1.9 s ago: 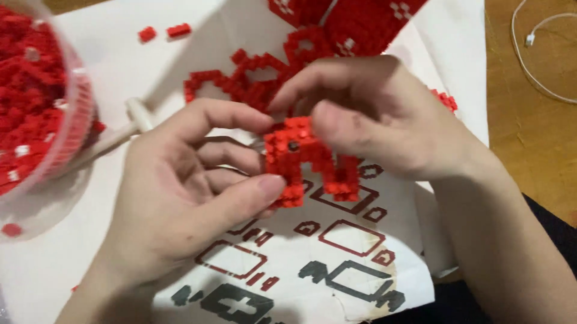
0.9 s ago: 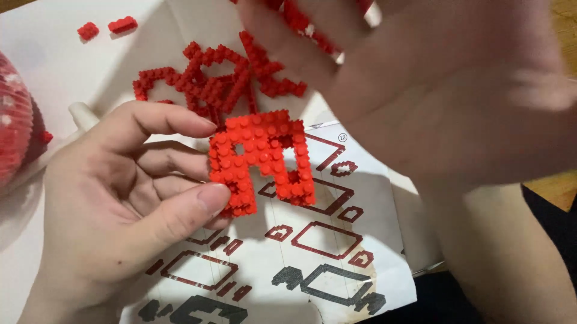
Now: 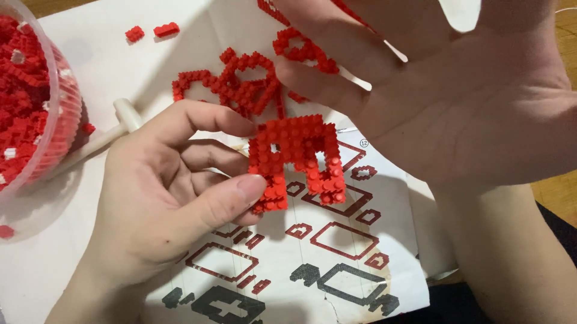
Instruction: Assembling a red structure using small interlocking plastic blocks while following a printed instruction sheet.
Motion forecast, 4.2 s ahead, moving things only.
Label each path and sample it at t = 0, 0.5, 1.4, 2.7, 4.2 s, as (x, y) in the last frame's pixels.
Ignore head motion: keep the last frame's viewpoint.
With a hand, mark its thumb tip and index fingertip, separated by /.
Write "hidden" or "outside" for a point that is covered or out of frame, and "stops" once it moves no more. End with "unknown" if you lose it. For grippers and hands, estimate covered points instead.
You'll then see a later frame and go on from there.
red U-shaped block assembly: (296, 155) (294, 155) (287, 154) (285, 155) (281, 157)
left hand: (261, 186)/(249, 134) (260, 186)/(250, 133) (252, 186)/(238, 133) (247, 188)/(235, 132) (245, 184)/(230, 131)
right hand: outside (442, 114)/(431, 104) (472, 32)/outside (317, 97)/(294, 78) (317, 130)/(298, 119)

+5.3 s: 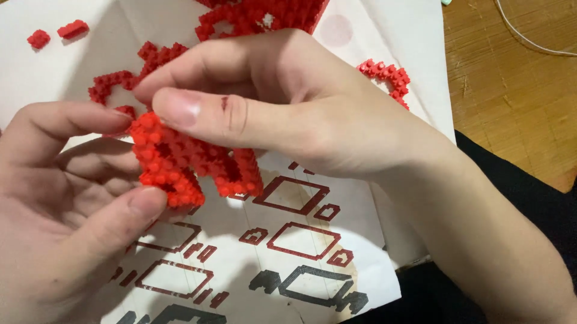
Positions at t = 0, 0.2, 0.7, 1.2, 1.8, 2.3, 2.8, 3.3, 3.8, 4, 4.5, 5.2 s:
red U-shaped block assembly: (194, 160) (193, 161) (189, 153) (191, 153) (191, 154) (201, 154) (209, 166) (198, 165) (194, 168) (192, 168) (193, 175) (184, 162)
left hand: (158, 195)/(120, 124) (157, 195)/(116, 121) (158, 195)/(131, 119) (158, 198)/(135, 120) (160, 197)/(138, 119) (166, 203)/(159, 137) (155, 197)/(171, 138) (125, 203)/(153, 119) (130, 211)/(143, 120) (128, 210)/(142, 124) (118, 204)/(140, 123) (96, 180)/(131, 149)
right hand: (174, 109)/(142, 104) (174, 117)/(149, 118) (183, 130)/(158, 131) (184, 141)/(163, 143) (184, 153)/(166, 156) (169, 166)/(150, 153) (187, 157)/(174, 147) (191, 144)/(176, 124) (198, 155)/(175, 118) (192, 152)/(169, 114) (187, 155)/(158, 109) (184, 107)/(164, 170)

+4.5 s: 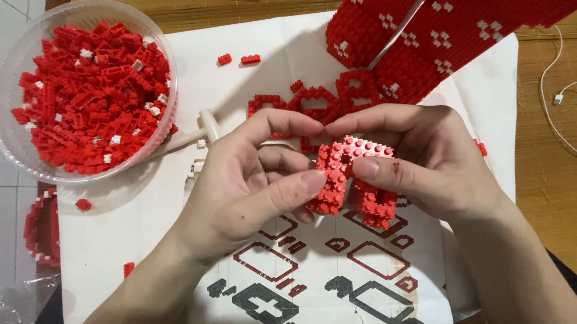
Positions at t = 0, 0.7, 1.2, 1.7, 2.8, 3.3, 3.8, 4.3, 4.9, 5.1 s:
red U-shaped block assembly: (354, 178) (353, 168) (359, 179) (359, 171) (337, 144) (327, 157) (333, 161) (347, 171) (341, 179) (341, 178)
left hand: (320, 183)/(321, 136) (314, 164)/(316, 151) (321, 171)/(322, 147) (335, 170)/(310, 132) (302, 172)/(304, 119) (298, 155)/(304, 124) (302, 165)/(315, 126) (310, 162)/(325, 149) (316, 164)/(336, 140) (316, 164)/(336, 138)
right hand: (357, 164)/(329, 130) (369, 133)/(315, 171) (373, 149)/(344, 200) (374, 155)/(345, 194) (306, 177)/(350, 92) (333, 180)/(341, 112) (353, 182)/(362, 129) (373, 160)/(361, 133) (341, 175)/(338, 139) (339, 175)/(338, 138)

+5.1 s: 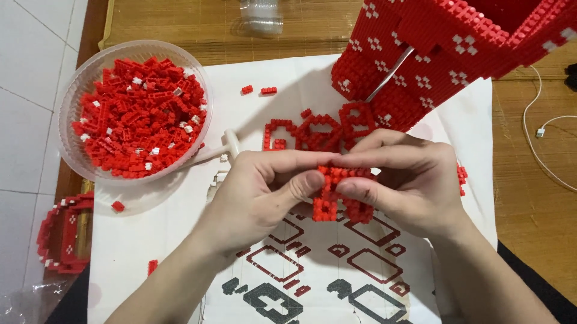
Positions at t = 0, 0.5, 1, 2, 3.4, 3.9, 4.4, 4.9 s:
left hand: (324, 176)/(339, 157) (331, 199)/(340, 156) (329, 198)/(340, 157) (314, 195)/(335, 159) (318, 184)/(327, 160) (323, 190)/(327, 163) (325, 187)/(322, 157) (327, 184)/(321, 162)
right hand: (341, 188)/(341, 157) (346, 186)/(343, 157) (355, 194)/(355, 163) (359, 191)/(362, 159) (350, 188)/(351, 159) (348, 186)/(351, 156) (345, 180)/(339, 155) (344, 178)/(329, 158)

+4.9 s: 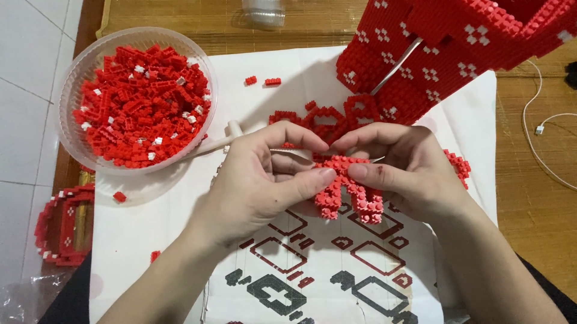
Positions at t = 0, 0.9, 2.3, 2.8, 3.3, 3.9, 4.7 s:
red U-shaped block assembly: (348, 184) (354, 184) (369, 195) (349, 217) stops
small red block section: hidden hidden (332, 194) (337, 168) (345, 186) (330, 173) (324, 175)
left hand: (333, 175)/(326, 153) (331, 169)/(338, 160) (332, 189)/(338, 158) (332, 174)/(337, 152) (344, 199)/(338, 175) (326, 167)/(326, 150) (325, 162)/(317, 155)
right hand: (350, 170)/(334, 150) (358, 176)/(344, 152) (366, 184)/(351, 177) (345, 194)/(338, 152) (349, 205)/(349, 183) (348, 174)/(335, 159) (338, 183)/(326, 165)

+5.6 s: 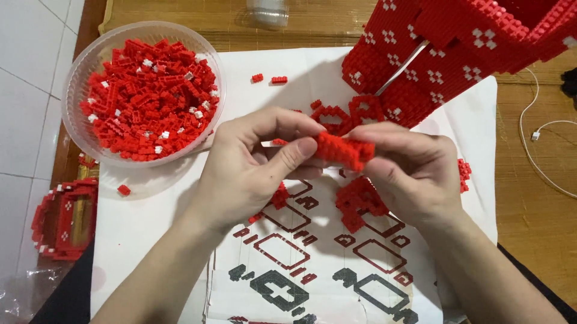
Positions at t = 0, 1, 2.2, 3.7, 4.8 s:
red U-shaped block assembly: (359, 202) (359, 202) (359, 202) (361, 175) (366, 171)
small red block section: (343, 151) (329, 163) (328, 155) (338, 184) (345, 177)
left hand: (316, 146)/(324, 135) (323, 160)/(332, 136) (329, 160)/(333, 143) (333, 175)/(358, 160) (340, 185)/(343, 160)
right hand: (367, 167)/(360, 142) (343, 163)/(330, 154) (333, 176)/(330, 146) (355, 168)/(359, 149) (361, 154)/(371, 138)

